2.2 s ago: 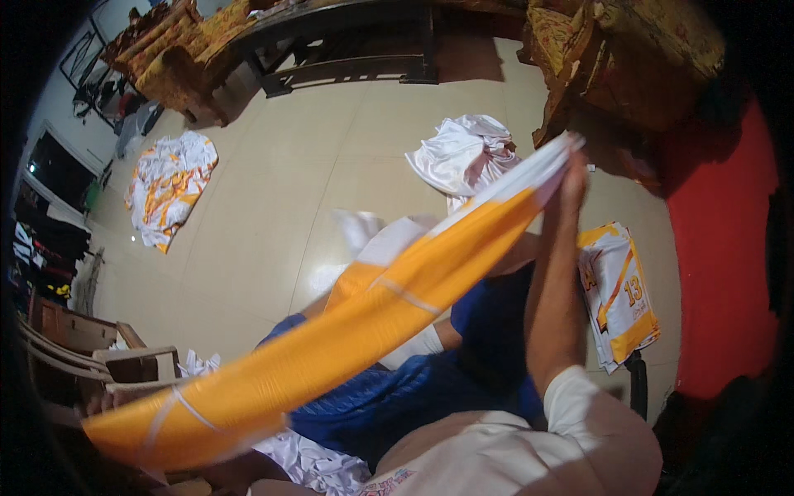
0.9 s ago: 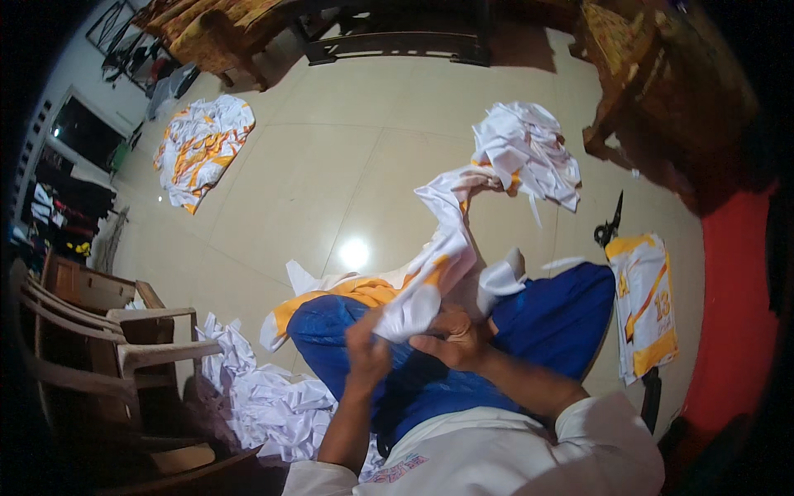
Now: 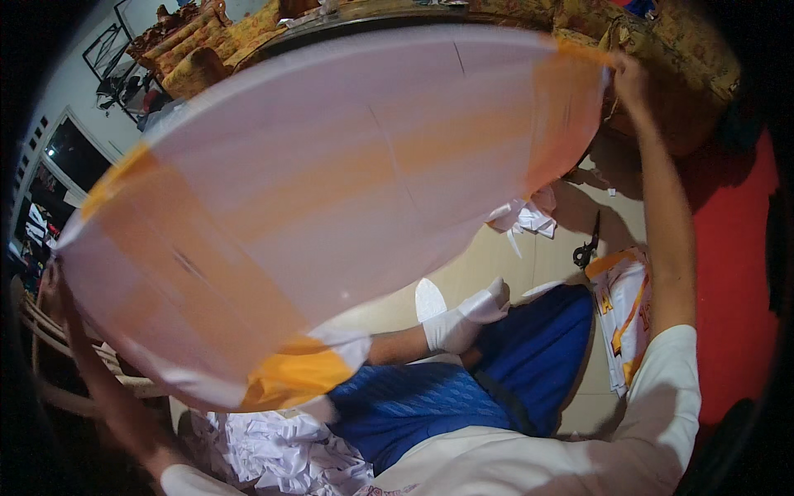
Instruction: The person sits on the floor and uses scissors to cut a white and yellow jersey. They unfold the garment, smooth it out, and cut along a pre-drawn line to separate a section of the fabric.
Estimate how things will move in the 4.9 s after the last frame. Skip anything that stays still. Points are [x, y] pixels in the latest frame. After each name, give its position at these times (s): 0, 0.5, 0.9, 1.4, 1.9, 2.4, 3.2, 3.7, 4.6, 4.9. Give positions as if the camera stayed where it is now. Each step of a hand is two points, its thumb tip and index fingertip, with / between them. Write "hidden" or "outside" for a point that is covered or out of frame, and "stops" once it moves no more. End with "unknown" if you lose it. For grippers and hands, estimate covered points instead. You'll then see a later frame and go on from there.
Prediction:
white and yellow jersey fabric: [335, 198] [336, 262] [382, 283] [386, 325] [321, 254] [353, 190] [445, 281] [388, 334] [352, 144] [323, 108]
left hand: [85, 271]/[90, 273] [122, 301]/[129, 303] [314, 322]/[281, 279] [190, 389]/[193, 372] [160, 245]/[162, 247] [103, 274]/[104, 270] [419, 292]/[421, 286] [291, 306]/[292, 316] [148, 163]/[150, 160] [149, 189]/[148, 186]
right hand: [610, 59]/[606, 50] [570, 196]/[563, 181] [526, 277]/[522, 251] [622, 190]/[619, 184] [594, 83]/[587, 73] [638, 66]/[630, 67] [514, 278]/[524, 275] [515, 290]/[511, 277] [545, 65]/[548, 62] [540, 49]/[535, 41]

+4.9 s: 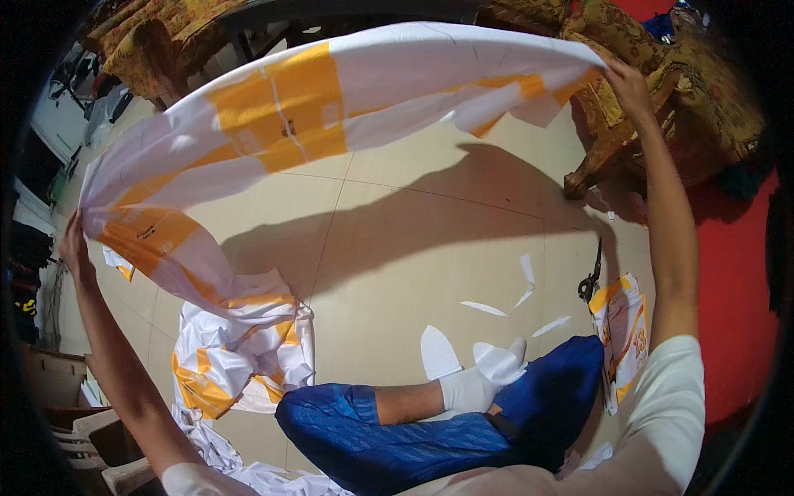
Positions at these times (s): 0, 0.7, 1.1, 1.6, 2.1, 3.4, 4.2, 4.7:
white and yellow jersey fabric: [323, 105] [393, 256] [382, 208] [371, 244] [397, 239] [415, 136] [393, 225] [367, 237]
left hand: [82, 218]/[82, 212] [123, 232]/[122, 228] [287, 270]/[259, 245] [252, 301]/[233, 285] [368, 318]/[354, 291] [257, 207]/[258, 207] [360, 313]/[361, 309] [340, 328]/[315, 320]
right hand: [606, 73]/[599, 61] [554, 116]/[552, 112] [521, 210]/[525, 189] [526, 233]/[526, 236] [526, 225]/[536, 213] [603, 152]/[602, 145] [585, 272]/[593, 264] [576, 281]/[586, 278]

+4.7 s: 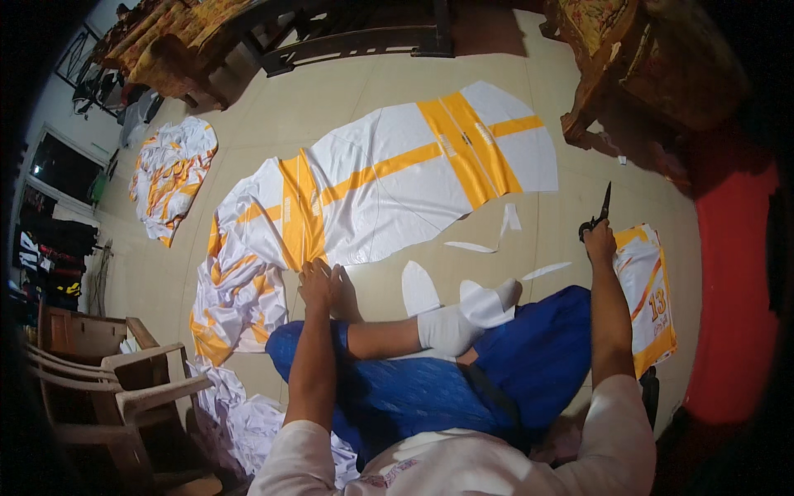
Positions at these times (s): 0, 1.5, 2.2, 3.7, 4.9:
black scissors: [600, 216] [635, 248] [642, 274] [520, 269] [507, 257]
pointed white fabric scrap: [419, 288] [459, 283] hidden hidden hidden
curved white fabric scrap: [484, 304] [461, 281] hidden hidden hidden
left hand: [337, 268]/[317, 262] [447, 290]/[440, 279] [286, 300]/[284, 294] [527, 319]/[535, 294] [386, 253]/[345, 230]
right hand: [586, 230]/[598, 228] [606, 247]/[607, 238] [618, 249]/[617, 246] [527, 297]/[531, 300] [525, 271]/[530, 282]

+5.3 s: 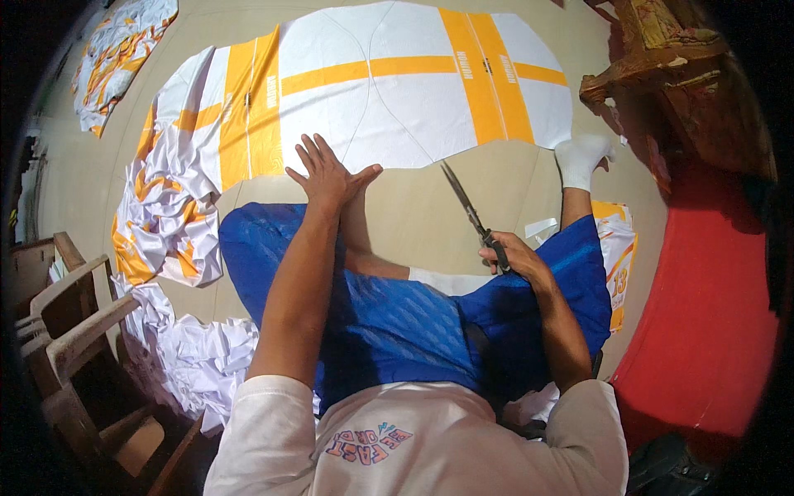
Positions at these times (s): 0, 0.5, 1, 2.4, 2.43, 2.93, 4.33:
black scissors: [478, 221] [460, 200] [458, 198] [458, 184] [457, 184] [454, 181] [444, 166]
left hand: [378, 171]/[314, 138] [375, 170]/[312, 138] [377, 170]/[314, 136] [378, 170]/[314, 137] [377, 170]/[314, 137] [371, 155]/[309, 115] [370, 165]/[311, 118]
right hand: [479, 247]/[486, 252] [461, 226]/[470, 233] [459, 223]/[471, 231] [461, 210]/[474, 215] [461, 209]/[474, 215] [458, 208]/[473, 212] [446, 192]/[464, 197]

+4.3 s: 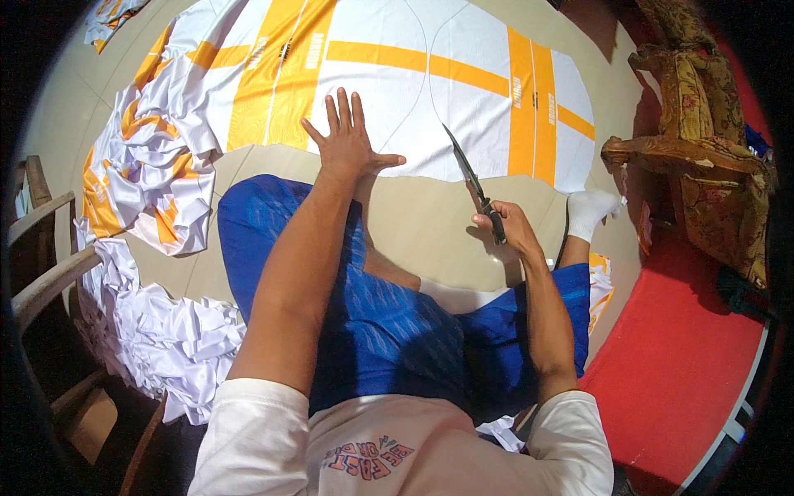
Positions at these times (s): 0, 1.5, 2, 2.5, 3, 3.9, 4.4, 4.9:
black scissors: [476, 188] [460, 161] [456, 157] [447, 143] [443, 145] [440, 126] [437, 123] [436, 105]
left hand: [400, 164]/[352, 95] [401, 168]/[352, 97] [401, 167]/[352, 97] [369, 135]/[345, 61] [363, 143]/[340, 67] unknown
right hand: [473, 216]/[486, 224] [455, 188]/[467, 203] [448, 178]/[463, 195] [439, 160]/[451, 183] [433, 164]/[445, 189] [432, 139]/[438, 170] [425, 136]/[435, 159] [421, 120]/[430, 144]

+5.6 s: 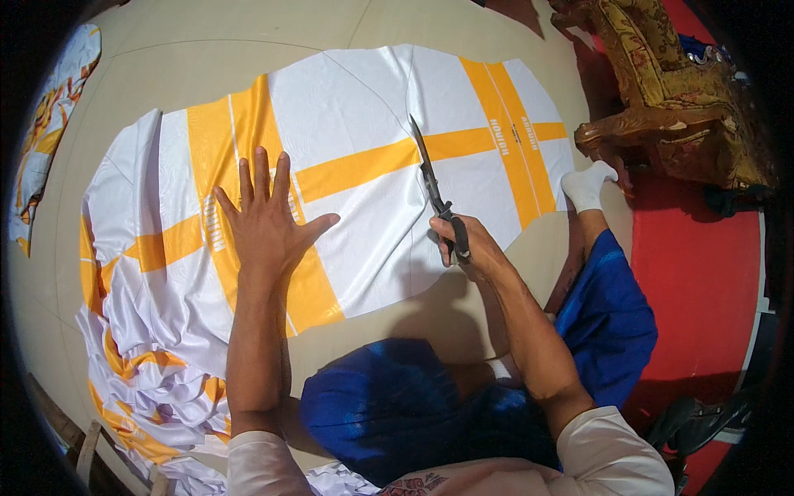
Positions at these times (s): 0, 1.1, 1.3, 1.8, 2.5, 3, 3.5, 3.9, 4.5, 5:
black scissors: [435, 193] [426, 180] [428, 187] [423, 167] [413, 148] [407, 142] [407, 130] [402, 129] [409, 121] [409, 105]
right hand: [430, 218]/[437, 236] [420, 197]/[431, 222] [415, 201]/[429, 224] [414, 176]/[426, 206] [404, 151]/[415, 190] [394, 145]/[405, 179] [396, 125]/[401, 161] [392, 125]/[395, 160] [396, 114]/[402, 145] [398, 94]/[407, 131]

